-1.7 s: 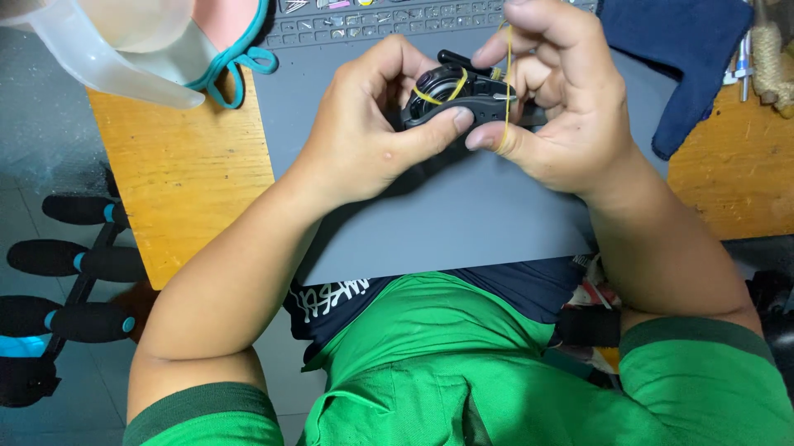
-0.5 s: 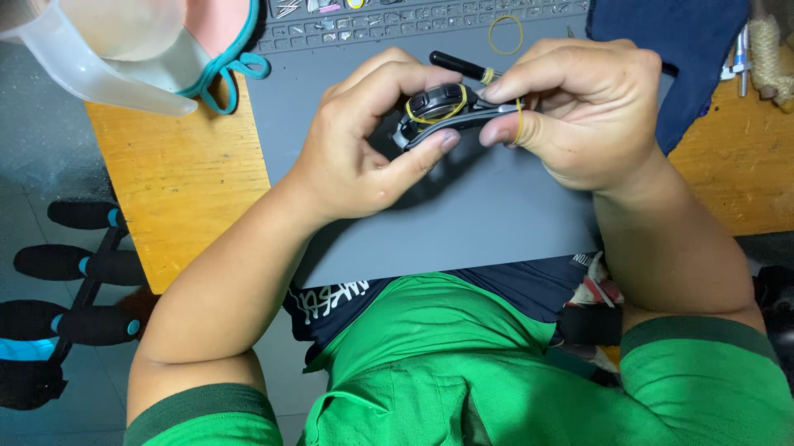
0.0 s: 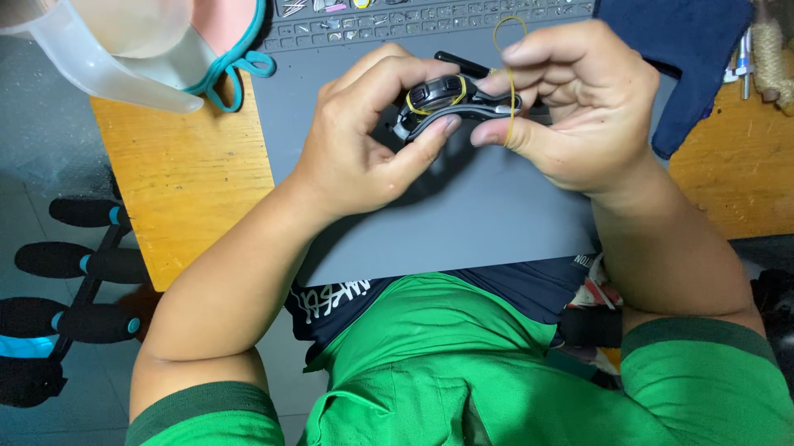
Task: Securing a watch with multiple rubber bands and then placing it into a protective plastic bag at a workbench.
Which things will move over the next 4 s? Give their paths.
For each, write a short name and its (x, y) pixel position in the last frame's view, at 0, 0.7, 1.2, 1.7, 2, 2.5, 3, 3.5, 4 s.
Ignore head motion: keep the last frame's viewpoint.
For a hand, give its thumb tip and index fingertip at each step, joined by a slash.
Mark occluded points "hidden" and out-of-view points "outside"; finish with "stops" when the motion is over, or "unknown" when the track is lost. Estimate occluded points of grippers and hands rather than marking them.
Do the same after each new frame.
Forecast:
black wristwatch: (445, 100) (472, 144) (476, 138) (422, 71) (419, 47) (440, 60) (464, 99) (473, 87) (468, 94)
yellow rubber band: (512, 108) (476, 123) (467, 116) (423, 125) (424, 109) (435, 114) (454, 126) (479, 96) (467, 97)
left hand: (452, 117)/(450, 73) (472, 163)/(483, 135) (475, 163)/(454, 95) (396, 88)/(392, 33) (392, 52)/(388, 16) (418, 61)/(412, 34) (448, 103)/(438, 80) (443, 97)/(441, 56) (454, 115)/(447, 116)
right hand: (475, 142)/(521, 54) (441, 183)/(479, 78) (443, 169)/(482, 61) (448, 128)/(453, 100) (448, 154)/(439, 155) (476, 114)/(467, 142) (464, 101)/(487, 138) (495, 67)/(498, 127) (483, 82)/(494, 138)

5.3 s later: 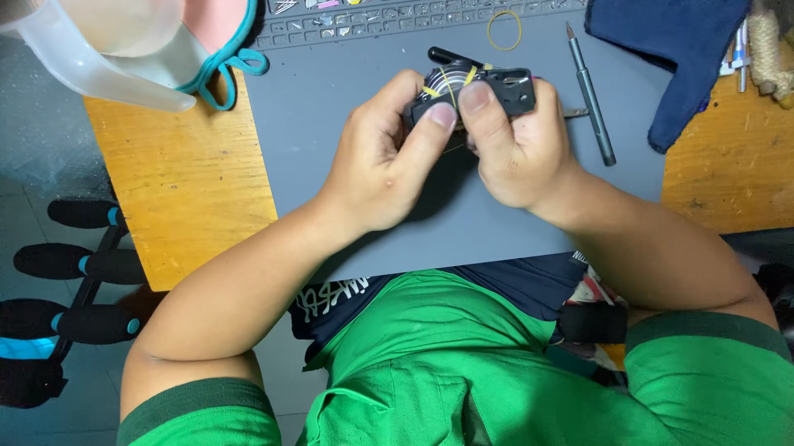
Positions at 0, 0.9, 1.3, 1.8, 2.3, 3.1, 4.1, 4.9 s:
black wristwatch: (457, 94) (440, 71) (438, 75) (471, 160) (465, 147) (420, 55) (433, 85) (465, 156)
yellow rubber band: (449, 89) (435, 114) (431, 121) (471, 136) (464, 124) (417, 106) (441, 144) (462, 131)
left hand: (446, 109)/(420, 133) (407, 64)/(396, 107) (406, 68)/(394, 107) (454, 161)/(443, 167) (449, 153)/(425, 152) (395, 52)/(396, 94) (399, 79)/(445, 84) (443, 149)/(444, 162)
right hand: (470, 86)/(481, 144) (484, 78)/(482, 141) (482, 87)/(473, 151) (519, 61)/(542, 103) (544, 116)/(473, 100) (442, 172)/(416, 122) (477, 105)/(471, 48) (478, 101)/(499, 69)

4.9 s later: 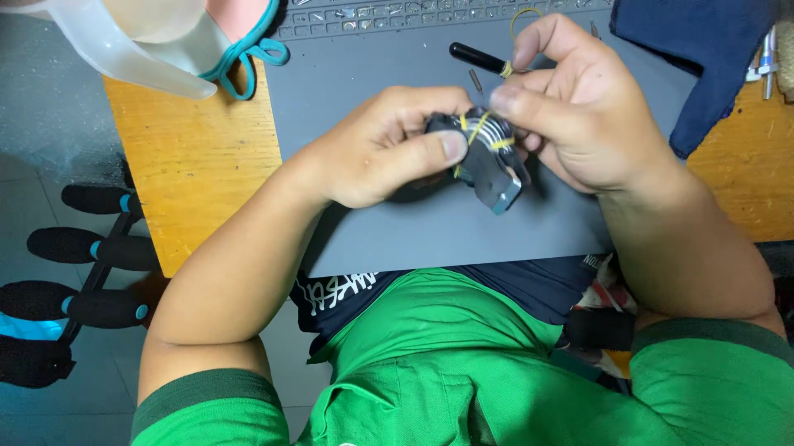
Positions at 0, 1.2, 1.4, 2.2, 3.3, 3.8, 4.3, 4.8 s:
black wristwatch: (484, 151) (486, 115) (487, 103) (485, 92) (447, 49) (435, 40) (432, 48) (429, 58)
yellow rubber band: (480, 126) (511, 95) (512, 80) (497, 87) (451, 94) (434, 109) (443, 130) (455, 127)
left hand: (461, 143)/(461, 157) (471, 132)/(451, 105) (474, 119)/(460, 82) (468, 109)/(455, 77) (429, 64)/(432, 64) (401, 37)/(430, 73) (394, 34)/(419, 91) (394, 42)/(420, 91)
right hand: (497, 96)/(520, 62) (570, 154)/(581, 84) (556, 147)/(549, 70) (559, 131)/(565, 43) (477, 195)/(502, 181) (458, 190)/(460, 177) (448, 226)/(465, 199) (475, 197)/(499, 158)

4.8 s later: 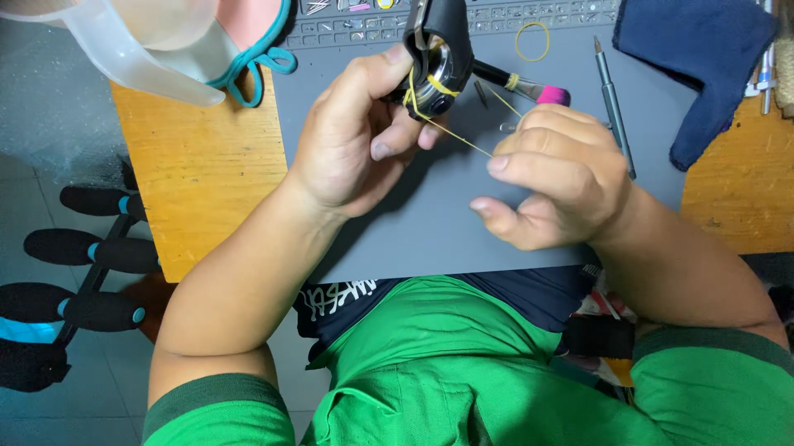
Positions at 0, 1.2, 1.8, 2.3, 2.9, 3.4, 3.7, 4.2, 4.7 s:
black wristwatch: (435, 68) (486, 116) (485, 110) (482, 108) (480, 122) (468, 104) (460, 97) (447, 90) (453, 75)
yellow rubber band: (459, 134) (536, 87) (517, 72) (521, 80) (505, 93) (512, 101) (481, 109) (449, 102) (430, 82)
left hand: (402, 52)/(425, 99) (461, 127)/(492, 103) (463, 124)/(497, 76) (469, 122)/(476, 92) (473, 133)/(473, 103) (461, 117)/(460, 82) (444, 110)/(442, 69) (443, 108)/(426, 61) (449, 99)/(446, 55)
right hand: (478, 202)/(501, 164) outside (747, 189)/outside (728, 159)/outside (584, 127)/(625, 23) (542, 245)/(593, 160) (497, 266)/(524, 215) (477, 198)/(488, 180) (471, 161)/(463, 147)

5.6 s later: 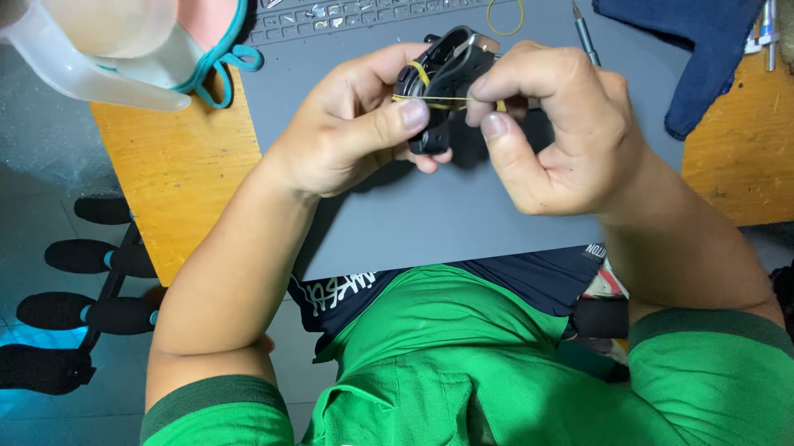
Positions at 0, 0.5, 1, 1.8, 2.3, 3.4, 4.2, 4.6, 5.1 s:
black wristwatch: (437, 82) (438, 77) (428, 77) (429, 84) (404, 65) (416, 85) (399, 68) (419, 90) (421, 94)
yellow rubber band: (437, 99) (431, 96) (425, 94) (407, 103) (381, 82) (391, 101) (380, 84) (395, 105) (391, 104)
yellow rubber band: (504, 14) (504, 14) (504, 14) (504, 14) (504, 14) (492, 43) (508, 62) (462, 95) (473, 92)
left hand: (422, 115)/(456, 64) (436, 119)/(451, 52) (425, 101)/(448, 32) (438, 104)/(437, 52) (412, 80)/(411, 32) (428, 107)/(428, 53) (411, 85)/(406, 28) (425, 112)/(428, 59) (429, 118)/(438, 72)
right hand: (494, 110)/(490, 85) (480, 105)/(477, 100) (497, 75)/outside (444, 83)/(456, 56) (507, 6)/outside (497, 25)/(534, 3) (466, 125)/outside (435, 118)/(455, 50) (440, 105)/(465, 66)

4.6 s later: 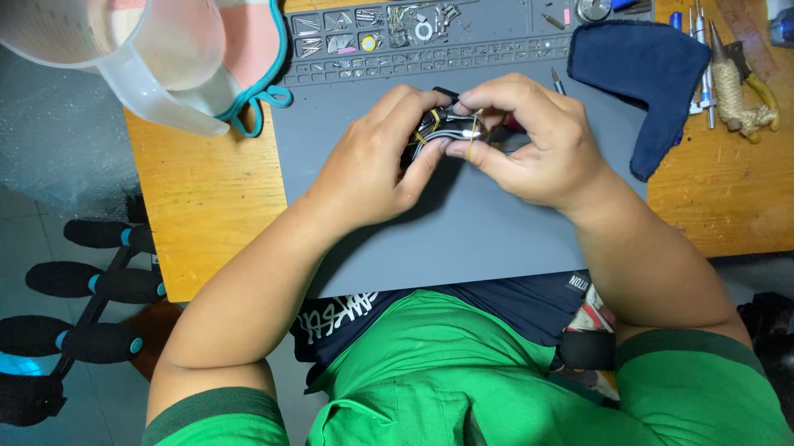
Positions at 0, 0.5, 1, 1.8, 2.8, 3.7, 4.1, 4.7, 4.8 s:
black wristwatch: (439, 128) (440, 131) (432, 129) (432, 156) (400, 145) (410, 134) (406, 132) (414, 143) (412, 143)
yellow rubber band: (419, 139) (417, 138) (415, 137) (419, 154) (391, 166) (401, 151) (394, 150) (402, 161) (399, 160)
yellow rubber band: (473, 134) (480, 132) (477, 134) (467, 156) (432, 151) (434, 147) (452, 139) stops
left hand: (444, 145)/(448, 105) (448, 149)/(456, 115) (446, 142)/(450, 104) (454, 165)/(457, 140) (398, 133)/(430, 136) (410, 108)/(426, 115) (408, 110)/(427, 116) (417, 121)/(435, 124) (415, 120)/(435, 124)
right hand: (449, 151)/(470, 99) (452, 141)/(475, 112) (453, 157)/(477, 98) (458, 161)/(468, 122) (469, 154)/(484, 169) (465, 188)/(461, 198) (500, 132)/(515, 162) (462, 146)/(529, 154) (465, 146)/(530, 152)

